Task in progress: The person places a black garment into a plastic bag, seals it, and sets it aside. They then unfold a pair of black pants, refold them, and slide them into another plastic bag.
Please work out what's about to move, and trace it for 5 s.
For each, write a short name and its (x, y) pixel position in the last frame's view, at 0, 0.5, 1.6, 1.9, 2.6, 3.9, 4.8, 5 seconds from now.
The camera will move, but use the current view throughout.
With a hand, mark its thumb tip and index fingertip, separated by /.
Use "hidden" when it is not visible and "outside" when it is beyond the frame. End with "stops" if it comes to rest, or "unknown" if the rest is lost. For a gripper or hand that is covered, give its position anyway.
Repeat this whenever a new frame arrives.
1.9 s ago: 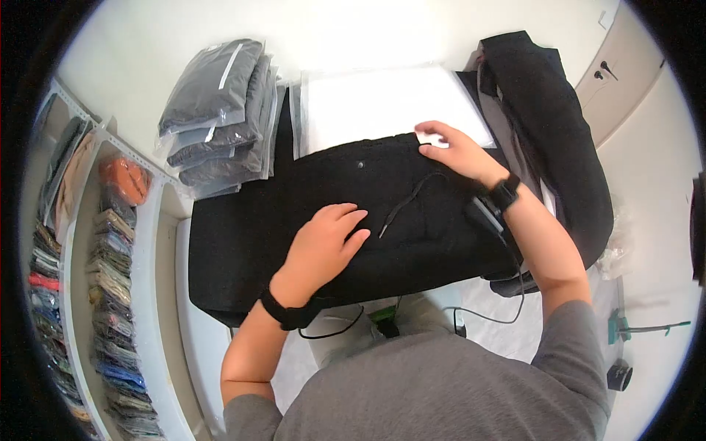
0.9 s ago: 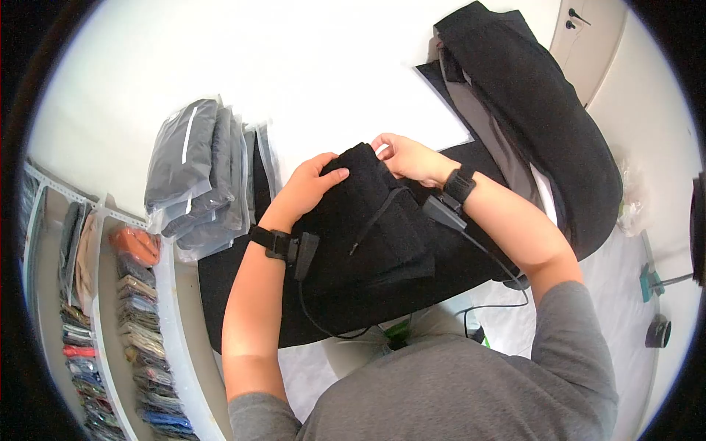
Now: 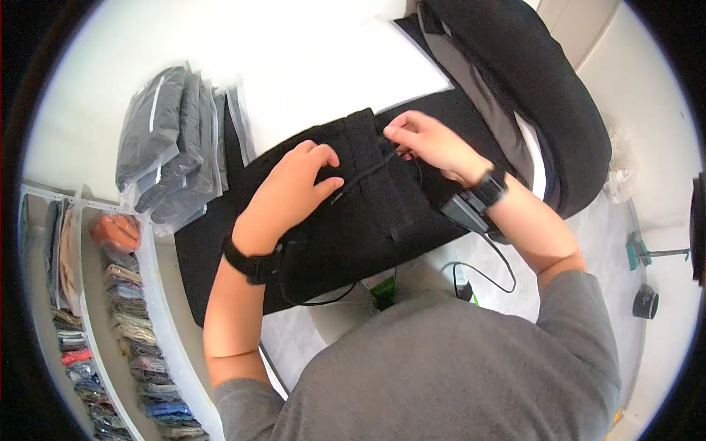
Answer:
black drawstring pants: (347, 198) (337, 201) (336, 198) (333, 195) (327, 189) (324, 201) (395, 199) (394, 206)
left hand: (334, 184)/(332, 163) (340, 221)/(331, 202) (337, 221)/(328, 202) (342, 228)/(323, 197) (329, 223)/(346, 188) (296, 253)/(301, 233) (418, 266)/(430, 216) (407, 235)/(408, 196)
right hand: (387, 133)/(389, 136) (405, 222)/(402, 191) (383, 212)/(380, 179) (370, 191)/(362, 165) (394, 185)/(369, 176) (375, 185)/(364, 185) (504, 202)/(463, 195) (500, 198)/(457, 192)

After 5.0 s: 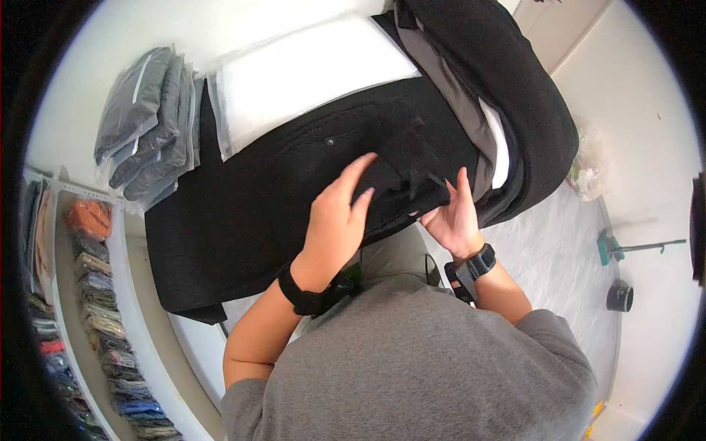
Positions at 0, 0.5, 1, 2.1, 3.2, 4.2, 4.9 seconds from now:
black drawstring pants: (359, 171) (361, 173) (390, 169) (403, 173) (411, 172) (409, 177) (416, 166)
left hand: (371, 195)/(371, 155) (406, 230)/(419, 176) (337, 211)/(338, 180) (378, 111)/(364, 119) (372, 107)/(372, 114) (381, 111)/(356, 119) (374, 110)/(368, 102)
right hand: (463, 167)/(420, 163) (434, 204)/(401, 186) (449, 146)/(425, 144) (465, 125)/(442, 136) (478, 108)/(482, 114) (485, 137)/(456, 144) (490, 137)/(456, 134)

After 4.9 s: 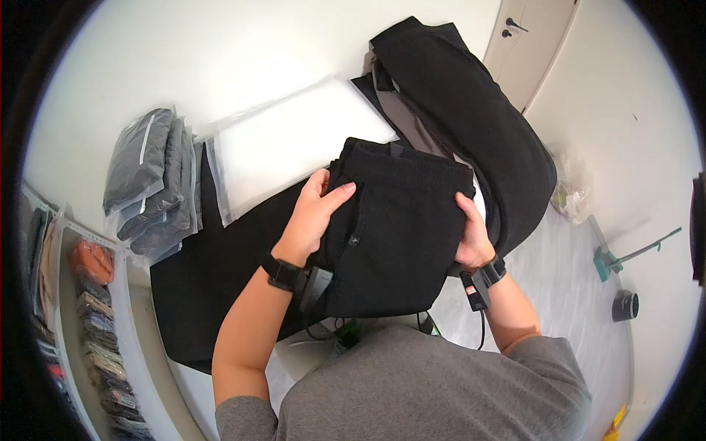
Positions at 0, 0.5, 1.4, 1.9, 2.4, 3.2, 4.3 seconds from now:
black drawstring pants: (395, 232) (388, 227) (487, 210) (525, 213) (522, 213) (514, 226) (433, 269)
translucent plastic zip bag: (296, 141) (296, 141) (304, 168) (323, 178) (341, 181) (350, 181) (336, 191)
left hand: (354, 187)/(350, 177) (338, 194)/(335, 178) (282, 254)/(278, 235) (286, 250)/(280, 223) (336, 266)/(333, 241) (348, 233)/(338, 238) (346, 247)/(364, 233)
right hand: (461, 196)/(431, 196) (475, 217)/(430, 200) (553, 220)/(528, 203) (587, 240)/(567, 218) (589, 242)/(569, 217) (582, 245)/(558, 223) (500, 244)/(469, 241)

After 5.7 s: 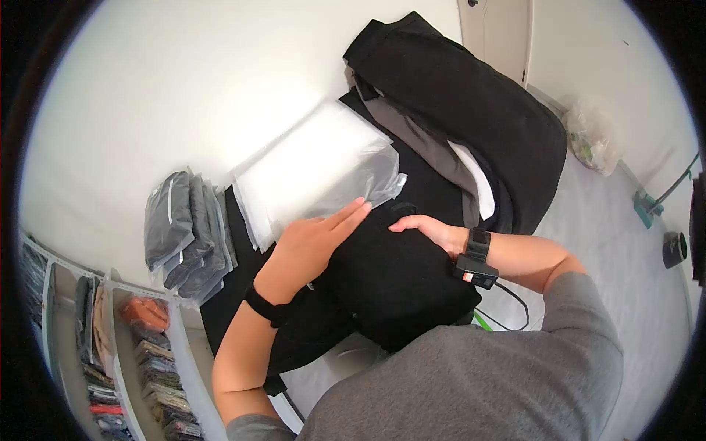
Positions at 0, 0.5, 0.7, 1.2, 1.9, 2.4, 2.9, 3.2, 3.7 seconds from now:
black drawstring pants: (392, 270) (390, 272) (387, 265) (380, 255) (372, 257) (378, 256) (371, 235) (366, 229) (358, 235)
translucent plastic zip bag: (336, 182) (335, 196) (342, 193) (341, 201) (286, 212) (325, 213) (339, 198) (338, 201) (336, 205)
left hand: (328, 233)/(365, 206) (341, 236)/(379, 216) (313, 246)/(331, 221) (309, 277)/(310, 252) (323, 215)/(326, 193) (369, 230)/(374, 220) (314, 291)/(302, 267) stops
right hand: (391, 228)/(382, 243) (376, 225)/(367, 238) (391, 217)/(379, 228) (412, 193)/(399, 201) (371, 205)/(362, 218) (372, 198)/(362, 212) (398, 187)/(384, 189) (393, 172)/(380, 183) (378, 243)/(373, 246)

